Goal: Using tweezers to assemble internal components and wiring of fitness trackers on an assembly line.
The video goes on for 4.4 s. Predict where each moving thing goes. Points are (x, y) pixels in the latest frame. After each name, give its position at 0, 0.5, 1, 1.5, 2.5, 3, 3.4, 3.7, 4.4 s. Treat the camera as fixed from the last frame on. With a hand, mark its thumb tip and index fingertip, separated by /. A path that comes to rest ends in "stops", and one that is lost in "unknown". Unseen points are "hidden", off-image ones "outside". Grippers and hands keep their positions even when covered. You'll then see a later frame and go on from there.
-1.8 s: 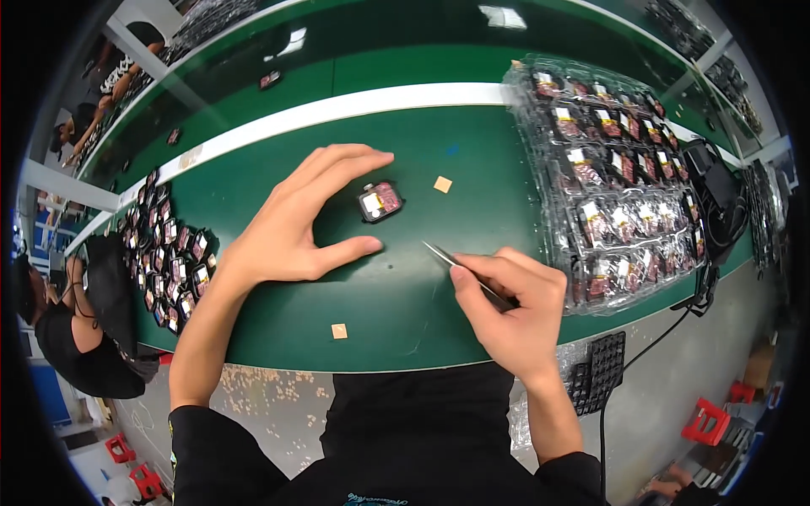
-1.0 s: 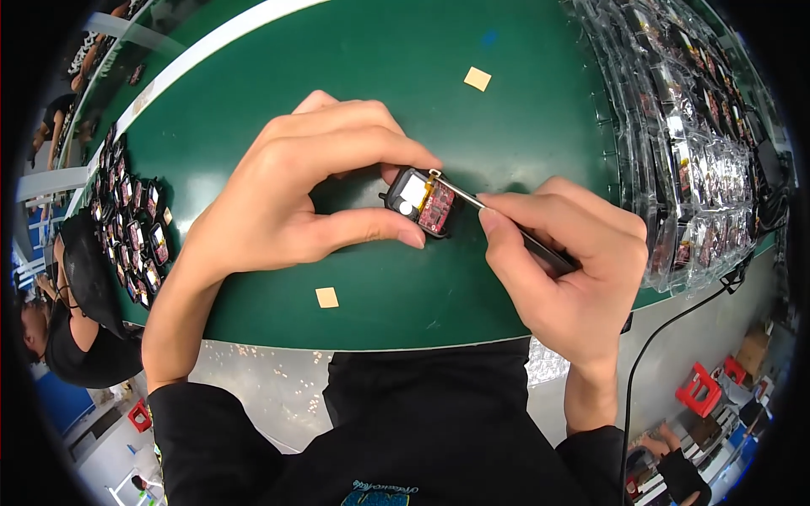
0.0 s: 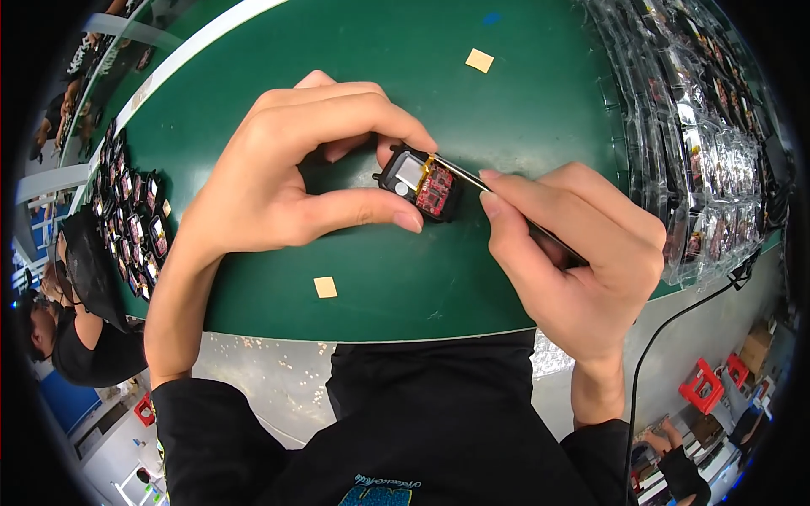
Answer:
metal tweezers: (509, 210) (510, 213) (508, 216) (528, 211) (461, 187) (487, 201) (491, 205) (485, 205) (518, 211)
open black fitness tracker: (419, 182) (414, 188) (410, 192) (416, 182) (755, 227) stops
open black fitness tracker: outside outside outside outside outside outside outside outside (377, 120)
left hand: (397, 240)/(419, 148) (385, 246)/(414, 153) (384, 249)/(413, 161) (391, 237)/(416, 154) (742, 240)/(760, 207) outside outside (371, 6)/outside (369, 181)/(383, 80)
right hand: (505, 202)/(493, 175) (504, 209)/(492, 190) (498, 215)/(488, 193) (513, 210)/(515, 196) (466, 200)/(453, 178) (481, 201)/(481, 186) (482, 201)/(482, 187) (482, 201)/(474, 174) (500, 201)/(502, 178)

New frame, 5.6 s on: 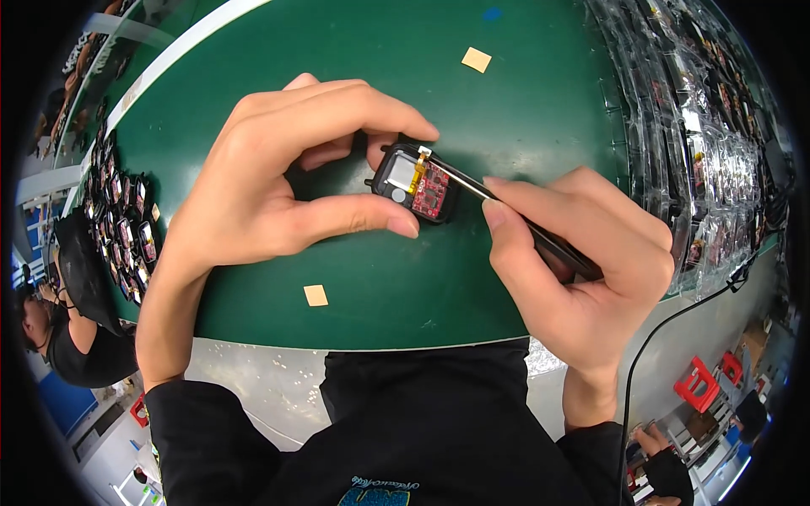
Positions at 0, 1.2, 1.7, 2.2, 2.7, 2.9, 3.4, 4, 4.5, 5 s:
metal tweezers: (513, 216) (504, 218) (503, 221) (502, 220) (501, 222) (499, 220) (512, 220) (492, 218) (501, 222) (494, 226)
open black fitness tracker: (415, 182) (397, 193) (399, 199) (400, 193) (400, 194) (399, 196) (405, 195) (404, 190) (402, 196) (398, 202)
left hand: (389, 250)/(407, 140) (371, 263)/(403, 155) (375, 261)/(403, 167) (374, 252)/(404, 161) (375, 254)/(407, 162) (377, 252)/(407, 163) (381, 247)/(422, 156) (383, 243)/(413, 158) (371, 252)/(406, 166) (377, 259)/(403, 174)
right hand: (502, 211)/(497, 184) (499, 215)/(486, 194) (495, 220)/(484, 194) (489, 216)/(479, 193) (493, 217)/(482, 198) (490, 218)/(479, 199) (495, 218)/(495, 192) (489, 213)/(487, 188) (489, 216)/(485, 196) (484, 226)/(477, 206)

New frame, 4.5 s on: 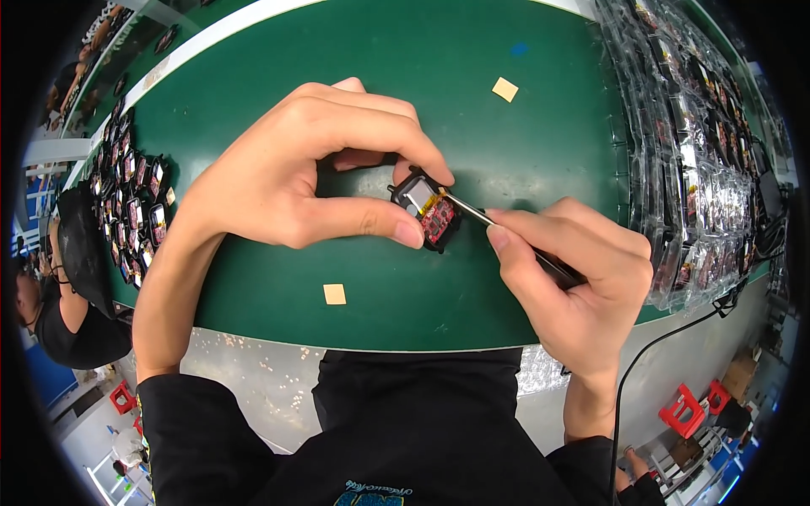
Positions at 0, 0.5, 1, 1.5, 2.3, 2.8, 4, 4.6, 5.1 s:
metal tweezers: (513, 238) (506, 241) (507, 246) (525, 225) (489, 213) (509, 227) (532, 231) (523, 233) (524, 231)
open black fitness tracker: (427, 207) (423, 212) (417, 213) (393, 153) (749, 214) stops
open black fitness tracker: hidden hidden hidden outside outside outside (452, 181) (442, 202) (441, 200)
left hand: (391, 257)/(431, 180) (397, 263)/(427, 187) (392, 261)/(421, 192) (377, 187)/(388, 117) (714, 91)/(724, 89) outside (407, 221)/(465, 138) (408, 251)/(446, 165) (403, 256)/(440, 160)
right hand: (502, 232)/(500, 214) (497, 241)/(493, 222) (494, 238)/(495, 222) (509, 213)/(510, 194) (486, 218)/(481, 205) (497, 223)/(497, 202) (523, 227)/(530, 199) (517, 229)/(513, 213) (517, 224)/(512, 208)

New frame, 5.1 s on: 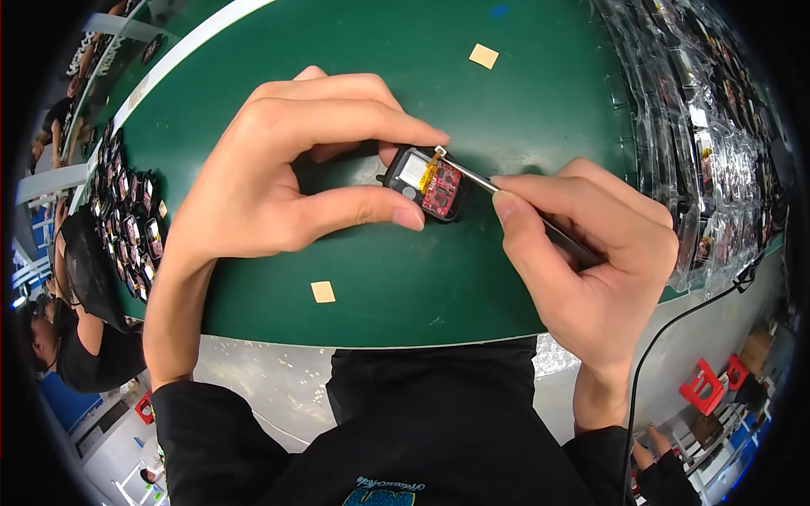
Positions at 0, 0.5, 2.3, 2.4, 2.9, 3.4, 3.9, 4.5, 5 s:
metal tweezers: (521, 210) (516, 209) (515, 228) (523, 226) (501, 200) (502, 207) (503, 215) (508, 210) (513, 209)
open black fitness tracker: (425, 183) (428, 178) (409, 201) (410, 200) (497, 60) (763, 183) stops
open black fitness tracker: outside outside outside outside outside outside outside outside (152, 117)
left hand: (391, 246)/(423, 140) (397, 232)/(421, 140) (374, 250)/(415, 164) (377, 250)/(415, 163) (463, 119)/(488, 23) (741, 169)/(750, 144) outside outside (159, 111)/(154, 92)
right hand: (513, 202)/(506, 185) (513, 203)/(503, 171) (508, 225)/(508, 212) (510, 220)/(510, 207) (488, 198)/(491, 184) (488, 206)/(484, 187) (488, 211)/(488, 186) (497, 205)/(496, 184) (498, 206)/(500, 180)

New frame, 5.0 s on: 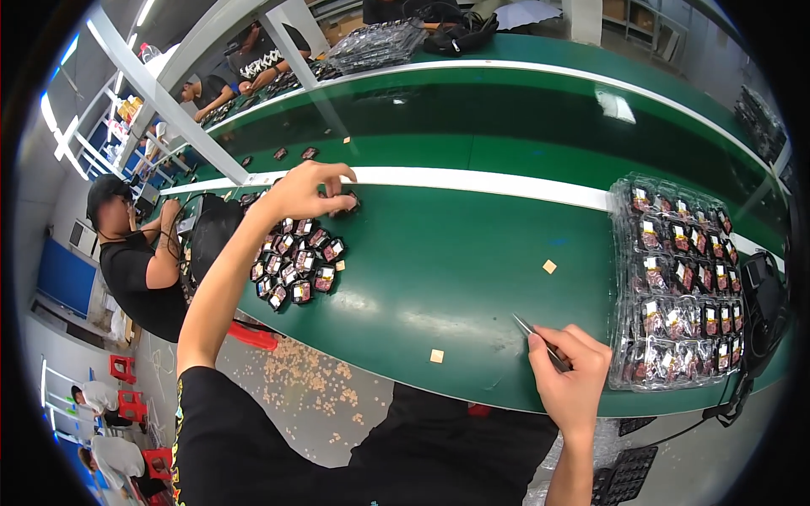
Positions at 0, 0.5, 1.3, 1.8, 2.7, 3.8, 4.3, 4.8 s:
metal tweezers: (542, 343) (543, 340) (551, 338) (548, 340) (528, 340) (524, 340) (523, 345) (532, 334)
open black fitness tracker: (309, 153) (305, 150) (464, 285) (467, 292) (482, 305) (478, 309) (479, 313) (520, 316)
left hand: (350, 200)/(349, 182) (324, 155)/(318, 141) (469, 318)/(492, 274) (462, 323)/(481, 284) (465, 351)/(489, 301) (455, 350)/(481, 304) (454, 352)/(479, 309) (456, 333)/(477, 294)
right hand: (535, 340)/(539, 327) (537, 336)/(541, 327) (545, 333)/(549, 324) (546, 337)/(550, 326) (528, 340)/(525, 326) (522, 342)/(518, 328) (520, 345)/(514, 331) (524, 329)/(529, 324)

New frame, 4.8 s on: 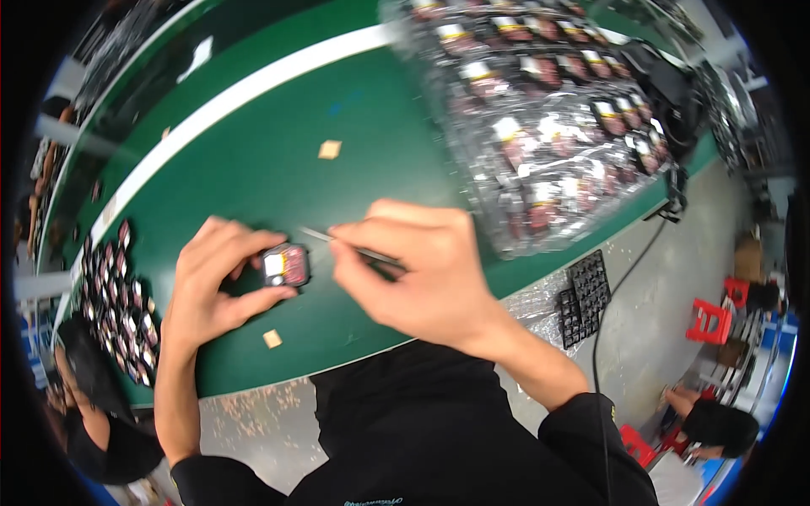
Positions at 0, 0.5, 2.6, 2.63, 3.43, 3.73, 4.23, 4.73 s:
open black fitness tracker: (285, 266) (556, 118) hidden hidden hidden hidden hidden hidden
left hand: (287, 294)/(274, 239) (535, 153)/(557, 96) (298, 295)/(303, 230) (297, 297)/(302, 229) (294, 291)/(295, 229) (287, 293)/(293, 232) (281, 293)/(296, 238) (282, 293)/(294, 242)
right hand: (344, 250)/(345, 241) (340, 250)/(338, 237) (363, 256)/(352, 244) (361, 254)/(350, 244) (360, 250)/(342, 232) (355, 252)/(340, 239) stops

